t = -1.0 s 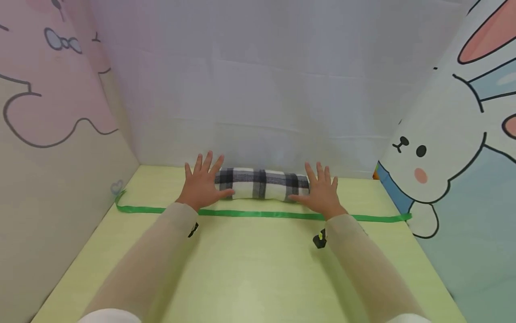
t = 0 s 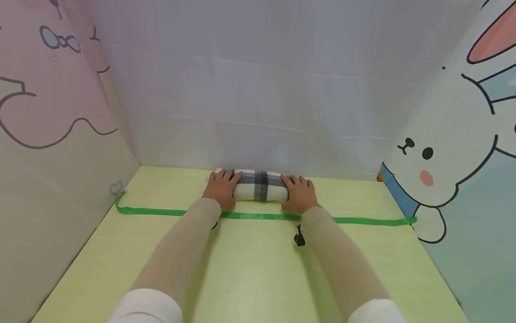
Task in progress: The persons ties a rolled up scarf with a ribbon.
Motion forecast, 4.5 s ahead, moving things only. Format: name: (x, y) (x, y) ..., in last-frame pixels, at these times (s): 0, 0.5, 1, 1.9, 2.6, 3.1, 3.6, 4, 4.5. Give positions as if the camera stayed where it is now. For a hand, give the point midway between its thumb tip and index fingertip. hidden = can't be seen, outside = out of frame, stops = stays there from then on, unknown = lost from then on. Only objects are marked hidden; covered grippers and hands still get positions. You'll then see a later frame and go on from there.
rolled plaid scarf: (261, 186) (261, 189) (260, 190) (261, 174) (261, 159) (266, 155) (266, 159) (263, 172) (260, 184)
left hand: (239, 185) (234, 185) (229, 186) (226, 168) (224, 153) (225, 144) (228, 143) (236, 143) (255, 142)
right hand: (280, 189) (287, 189) (287, 191) (295, 175) (303, 164) (305, 165) (293, 177) (269, 200) (244, 223)

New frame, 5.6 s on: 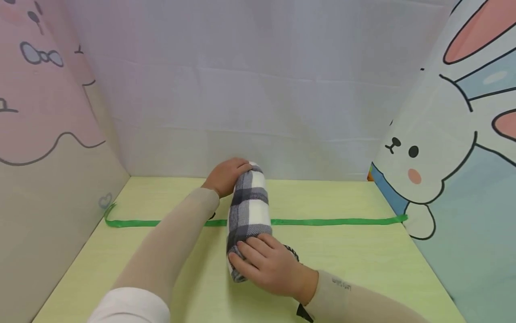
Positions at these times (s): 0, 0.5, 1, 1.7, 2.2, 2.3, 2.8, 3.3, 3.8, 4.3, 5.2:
rolled plaid scarf: (250, 215) (251, 223) (250, 227) (248, 229) stops
left hand: (246, 173) (251, 182) (249, 187) (246, 191) (247, 203) (248, 205) (246, 201) (224, 197) (208, 205) (204, 217) (200, 226)
right hand: (232, 259) (234, 265) (233, 268) (231, 280) (235, 292) (235, 292) (233, 292) (265, 235) (300, 218) (302, 221) (302, 227)

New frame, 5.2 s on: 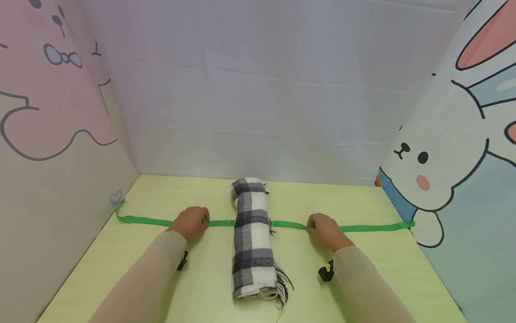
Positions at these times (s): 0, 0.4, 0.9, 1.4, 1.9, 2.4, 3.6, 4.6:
green ribbon: (277, 223) (276, 224) (275, 223) (276, 219) (275, 212) (263, 213) (258, 208) (256, 201)
left hand: (206, 225) (206, 224) (200, 218) (217, 203) (228, 195) (245, 196) (253, 208) (247, 195)
right hand: (307, 230) (307, 225) (313, 224) (296, 211) (277, 204) (262, 209) (257, 201) (265, 193)

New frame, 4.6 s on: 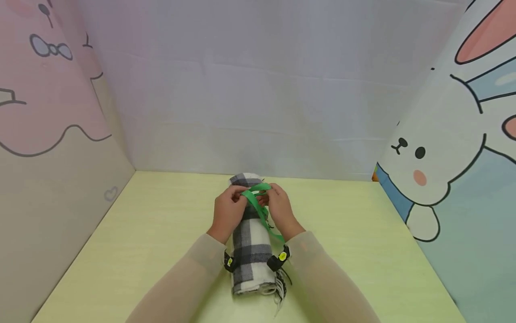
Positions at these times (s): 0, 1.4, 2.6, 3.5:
green ribbon: (253, 197) (249, 205) (249, 207) (250, 210)
left hand: (244, 192) (194, 199) (163, 205) (150, 211)
right hand: (262, 189) (304, 188) (331, 195) (343, 209)

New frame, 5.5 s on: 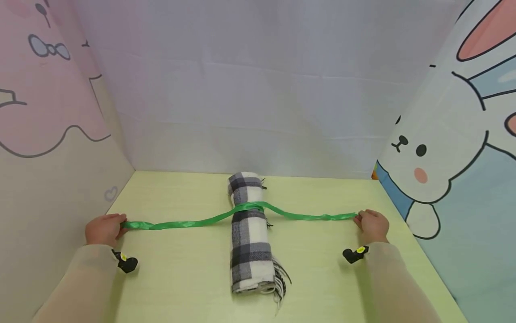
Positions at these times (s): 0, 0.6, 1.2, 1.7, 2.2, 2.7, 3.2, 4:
left hand: (124, 216) (148, 200) (196, 214) (217, 224) (223, 221) (219, 212) (216, 208) (214, 207)
right hand: (362, 211) (345, 205) (303, 210) (277, 217) (271, 217) (276, 210) (267, 204) (268, 197)

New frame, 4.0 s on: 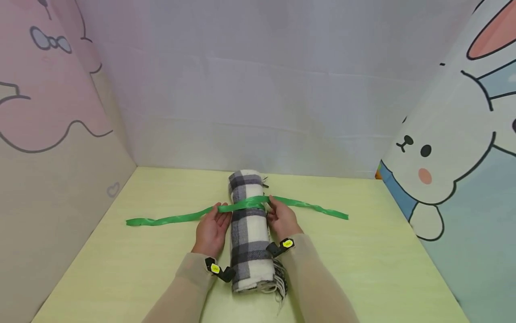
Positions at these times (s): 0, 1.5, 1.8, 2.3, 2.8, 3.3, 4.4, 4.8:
green ribbon: (251, 202) (249, 207) (249, 209) (252, 186) (252, 184) (253, 186) (251, 190) (250, 197)
left hand: (216, 205) (211, 192) (226, 190) (250, 185) (253, 183) (252, 188) (247, 187) (248, 198)
right hand: (269, 196) (273, 188) (263, 190) (252, 190) (249, 191) (252, 194) stops

